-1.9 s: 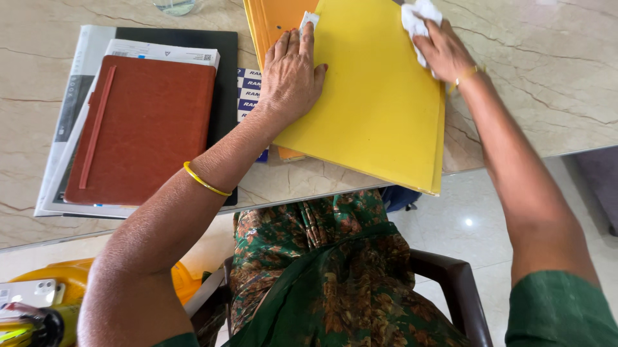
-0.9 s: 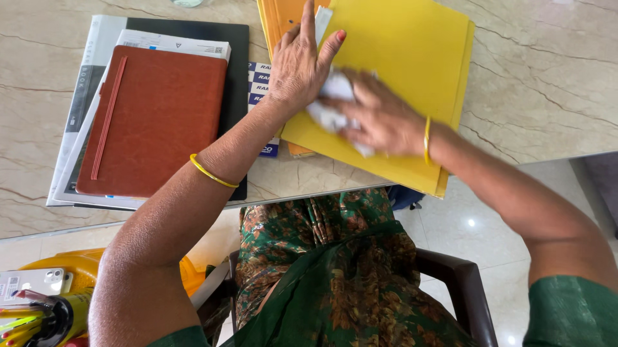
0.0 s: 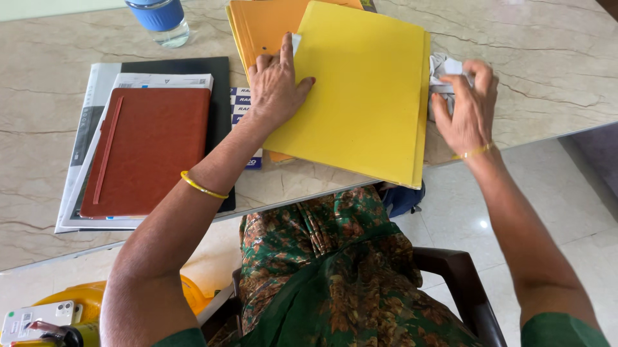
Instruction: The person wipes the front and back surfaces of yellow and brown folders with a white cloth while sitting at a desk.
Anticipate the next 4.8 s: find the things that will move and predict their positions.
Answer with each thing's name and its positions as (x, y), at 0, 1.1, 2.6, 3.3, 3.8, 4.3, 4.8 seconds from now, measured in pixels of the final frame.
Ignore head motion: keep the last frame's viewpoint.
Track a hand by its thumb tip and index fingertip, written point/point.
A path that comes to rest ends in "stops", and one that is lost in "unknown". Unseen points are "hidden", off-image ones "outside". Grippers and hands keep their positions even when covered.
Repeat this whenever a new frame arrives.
white cloth: (447, 77) hidden (432, 97) (428, 74) (368, 65) (293, 39) outside
plain yellow folder: (352, 93) (424, 97) (569, 50) (529, 41) stops
orange Cobra file folder: (270, 31) (270, 31) (270, 31) (270, 31) (295, 72) (295, 72) (284, 63)
left hand: (310, 83)/(283, 35) (330, 73)/(301, 43) (531, 60)/(519, 40) (482, 113)/(519, 56) (271, 71)/(255, 42) (270, 68)/(244, 26) (262, 66)/(230, 21)
right hand: (440, 99)/(447, 83) (508, 134)/(526, 56) (587, 63)/(599, 53) (448, 99)/(452, 78) (371, 81)/(376, 62) (278, 55)/(267, 29) (275, 14)/(278, 11)

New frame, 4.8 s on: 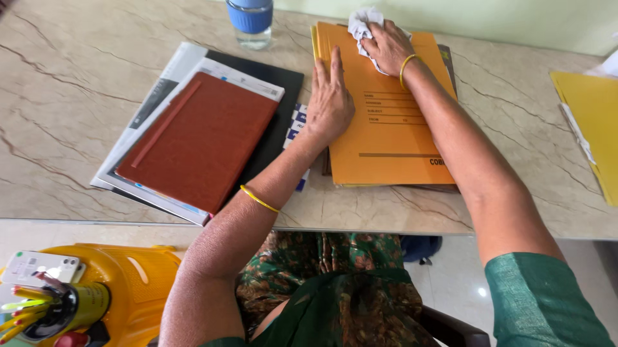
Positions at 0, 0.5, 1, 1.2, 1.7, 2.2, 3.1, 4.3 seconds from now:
white cloth: (367, 31) (380, 105) (370, 123) (396, 101) (413, 145) (402, 77) (394, 88) (426, 56)
orange Cobra file folder: (386, 104) (402, 114) (400, 114) (391, 109) (413, 112) (398, 111) (399, 113) (389, 123)
left hand: (345, 96)/(331, 50) (353, 97)/(335, 61) (340, 93)/(320, 73) (339, 98)/(314, 69) (354, 97)/(327, 68) (348, 102)/(326, 77) (350, 104)/(332, 80) (428, 69)/(422, 46)
right hand: (365, 52)/(367, 49) (377, 126)/(375, 105) (366, 142)/(371, 121) (385, 113)/(393, 97) (412, 170)/(411, 144) (391, 93)/(392, 75) (388, 107)/(385, 84) (446, 110)/(445, 74)

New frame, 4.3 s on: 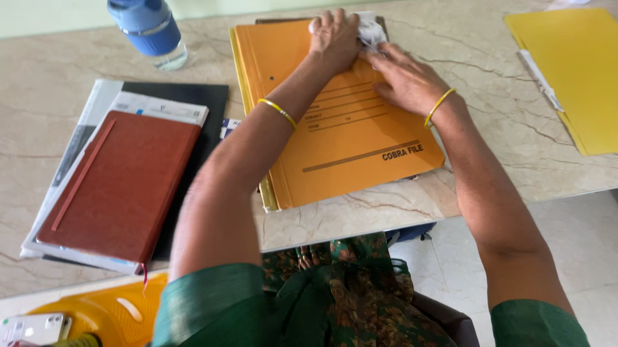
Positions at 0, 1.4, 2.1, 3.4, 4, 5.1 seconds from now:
white cloth: (363, 31) (388, 179) (361, 139) (404, 139) (279, 55) (320, 114)
orange Cobra file folder: (338, 108) (332, 103) (321, 108) (319, 113) (312, 108) (325, 118)
left hand: (361, 46)/(350, 23) (366, 186)/(390, 155) (340, 140)/(346, 103) (381, 155)/(392, 115) (270, 63)/(255, 44) (304, 104)/(271, 68)
right hand: (379, 88)/(369, 52) (373, 73)/(367, 56) (361, 86)/(353, 64) (379, 59)/(373, 36) (357, 85)/(345, 69) (320, 110)/(317, 95)

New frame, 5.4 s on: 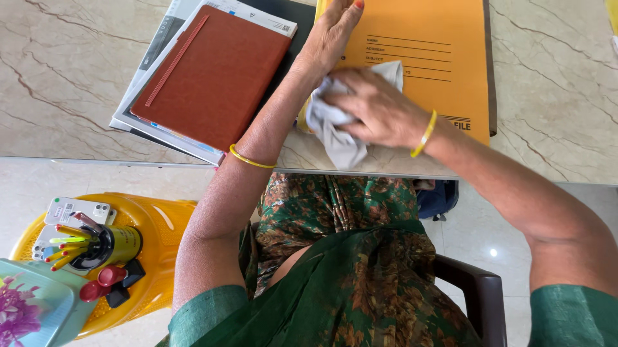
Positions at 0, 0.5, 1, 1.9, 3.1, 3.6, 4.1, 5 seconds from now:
white cloth: (340, 118) (409, 87) (357, 30) (400, 42) (401, 22) outside (411, 102) (450, 91)
orange Cobra file folder: (406, 56) (407, 56) (410, 53) (407, 60) (402, 50) (404, 56) (399, 52) (392, 43)
left hand: (359, 6)/outside (349, 47)/outside (347, 26)/(331, 14) (342, 26)/(332, 12) (334, 20)/(322, 3) (331, 21)/(321, 7) (328, 18)/(322, 7) (334, 5)/(328, 1)
right hand: (341, 130)/(331, 104) (399, 97)/(400, 64) (355, 13)/outside (390, 35)/(399, 6) (392, 14)/outside outside (393, 112)/(389, 73) (445, 92)/(450, 66)

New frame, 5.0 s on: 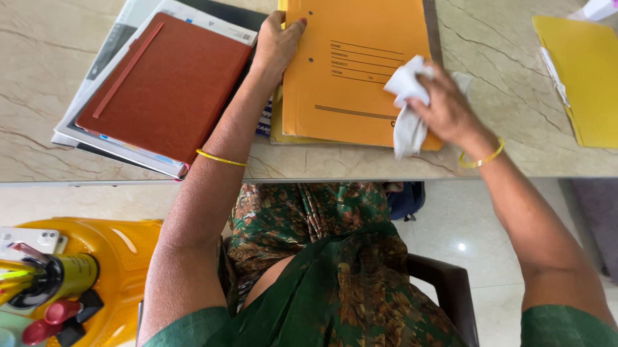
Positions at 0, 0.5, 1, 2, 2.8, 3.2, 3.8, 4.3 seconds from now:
white cloth: (411, 101) (443, 75) (438, 91) (388, 94) (361, 128) (414, 18) (439, 125) (387, 22)
orange Cobra file folder: (357, 58) (346, 22) (356, 43) (375, 84) (375, 82) (377, 84) (376, 88) (369, 90)
left hand: (301, 21)/(296, 17) outside unknown
right hand: (407, 102)/(410, 78) (443, 73)/(446, 59) (442, 73)/(445, 58) (381, 124)/(364, 104) (360, 159)/(338, 143) (413, 35)/(413, 16) (441, 128)/(435, 105) (394, 31)/(388, 11)

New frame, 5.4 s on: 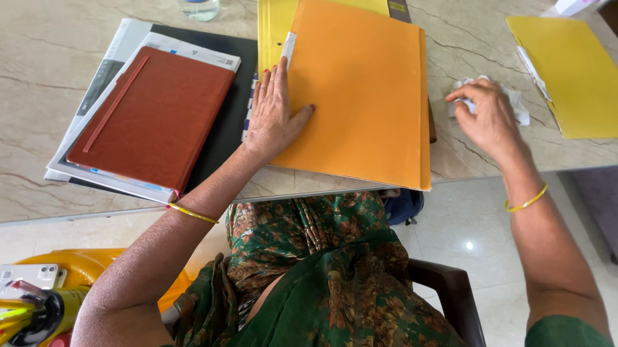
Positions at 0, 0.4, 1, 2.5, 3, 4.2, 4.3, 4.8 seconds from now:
orange Cobra file folder: (352, 94) (355, 90) (354, 77) (434, 67) (598, 90) (580, 90) (576, 90) (565, 87)
left hand: (309, 109)/(278, 58) (308, 105)/(277, 54) (301, 105)/(270, 52) (383, 91)/(374, 54) (565, 98)/(540, 77) (559, 114)/(536, 99) (556, 114)/(532, 93) (540, 114)/(521, 80)
right hand: (459, 108)/(448, 101) (442, 139)/(430, 127) (415, 139)/(413, 105) (526, 101)/(533, 71) outside outside outside outside

